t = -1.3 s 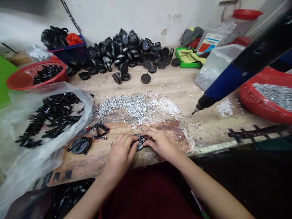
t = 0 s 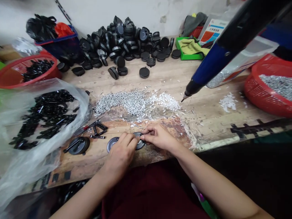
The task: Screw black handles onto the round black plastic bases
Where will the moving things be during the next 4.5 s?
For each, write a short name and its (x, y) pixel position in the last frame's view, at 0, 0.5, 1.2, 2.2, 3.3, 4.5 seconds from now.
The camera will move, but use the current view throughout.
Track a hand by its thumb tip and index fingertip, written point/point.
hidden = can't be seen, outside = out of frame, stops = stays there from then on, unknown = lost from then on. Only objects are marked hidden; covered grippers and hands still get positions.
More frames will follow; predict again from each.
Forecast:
round black plastic base: (139, 141) (139, 142) (139, 152) (136, 147) (137, 151) (138, 153)
left hand: (136, 145)/(140, 142) (133, 143)/(135, 137) (131, 148)/(136, 142) (129, 146)/(131, 136) (128, 150)/(130, 140) (131, 152)/(135, 144)
right hand: (141, 138)/(141, 138) (145, 139)/(144, 126) (133, 168)/(131, 139) (128, 164)/(131, 135) (129, 172)/(132, 138) (130, 172)/(130, 143)

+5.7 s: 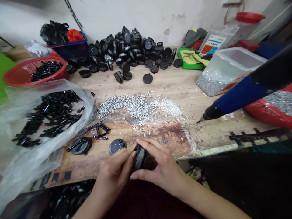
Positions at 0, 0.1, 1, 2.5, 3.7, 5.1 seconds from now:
round black plastic base: (140, 158) (139, 157) (141, 153) (143, 126) (143, 127) (122, 140)
black crank handle: hidden hidden hidden (144, 132) (143, 140) (120, 135)
left hand: (133, 156)/(138, 146) (133, 155)/(136, 147) (133, 154)/(135, 146) (133, 117)/(132, 121) (136, 132)/(139, 132) (129, 139)/(121, 124)
right hand: (133, 178)/(136, 142) (131, 178)/(138, 138) (132, 171)/(140, 141) (148, 128)/(147, 119) (145, 134)/(141, 122) (126, 133)/(126, 131)

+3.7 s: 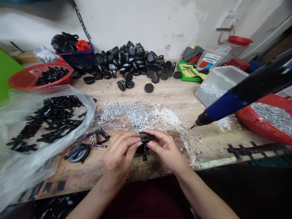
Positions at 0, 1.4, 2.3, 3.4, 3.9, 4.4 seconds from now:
round black plastic base: (145, 137) (123, 150) (98, 136) (118, 150) (134, 155) (143, 155)
black crank handle: (145, 150) (122, 144) (96, 133) (116, 142) (133, 147) (141, 147)
left hand: (138, 142)/(141, 142) (130, 149)/(123, 133) (101, 134)/(102, 131) (131, 153)/(123, 135) (146, 158)/(139, 142) (151, 155)/(148, 146)
right hand: (147, 144)/(143, 131) (128, 142)/(128, 140) (119, 115)/(115, 114) (127, 144)/(135, 144) (141, 155)/(138, 139) (159, 154)/(162, 138)

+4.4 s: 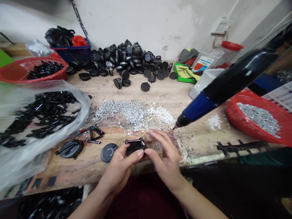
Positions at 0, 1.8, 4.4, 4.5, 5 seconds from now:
round black plastic base: (135, 149) (136, 151) (134, 157) (132, 162) (84, 178)
black crank handle: (134, 142) (132, 143) (132, 148) (127, 149) (105, 152)
blue and black electric screwdriver: (224, 88) hidden (210, 94) stops
left hand: (143, 149)/(140, 141) (143, 149)/(141, 148) (141, 159)/(137, 146) (139, 161)/(138, 148) (93, 179)/(91, 160)

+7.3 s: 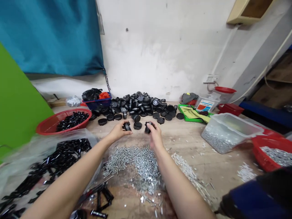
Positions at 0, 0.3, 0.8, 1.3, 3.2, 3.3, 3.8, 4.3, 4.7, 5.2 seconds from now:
round black plastic base: (127, 127) (122, 145) outside outside outside stops
round black plastic base: (148, 127) (138, 153) outside outside outside stops
black crank handle: hidden hidden hidden hidden hidden (114, 185) (142, 200) (141, 217) outside outside
left hand: (132, 131)/(130, 122) (127, 157)/(125, 134) outside/(121, 199) outside unknown
right hand: (149, 124)/(149, 121) (145, 148)/(140, 147) outside/(163, 203) outside (170, 166)/(167, 165) (170, 168)/(166, 168) (164, 175)/(162, 176) (159, 184)/(158, 184) (159, 212)/(159, 204) outside

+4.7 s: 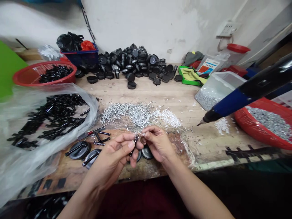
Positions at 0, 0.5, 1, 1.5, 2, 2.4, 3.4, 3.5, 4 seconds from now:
round black plastic base: (148, 152) (148, 152) (149, 150) (152, 153) (151, 152) (150, 152) (151, 158) (151, 159) (152, 162)
black crank handle: (134, 145) (144, 142) (140, 148) (155, 149) (157, 149) (156, 149) hidden hidden hidden
left hand: (136, 143)/(136, 139) (143, 145)/(141, 141) (144, 149)/(144, 144) (153, 152)/(153, 150) (156, 152)/(155, 151) (152, 156)/(154, 150) (150, 156)/(151, 153) (149, 157)/(151, 155) (148, 160)/(151, 157)
right hand: (144, 134)/(146, 132) (147, 140)/(145, 139) (157, 148)/(152, 141) (156, 153)/(155, 147) (156, 153)/(156, 147) (156, 152)/(156, 147) (150, 175)/(152, 147) (150, 176)/(152, 148) (151, 178)/(151, 150)

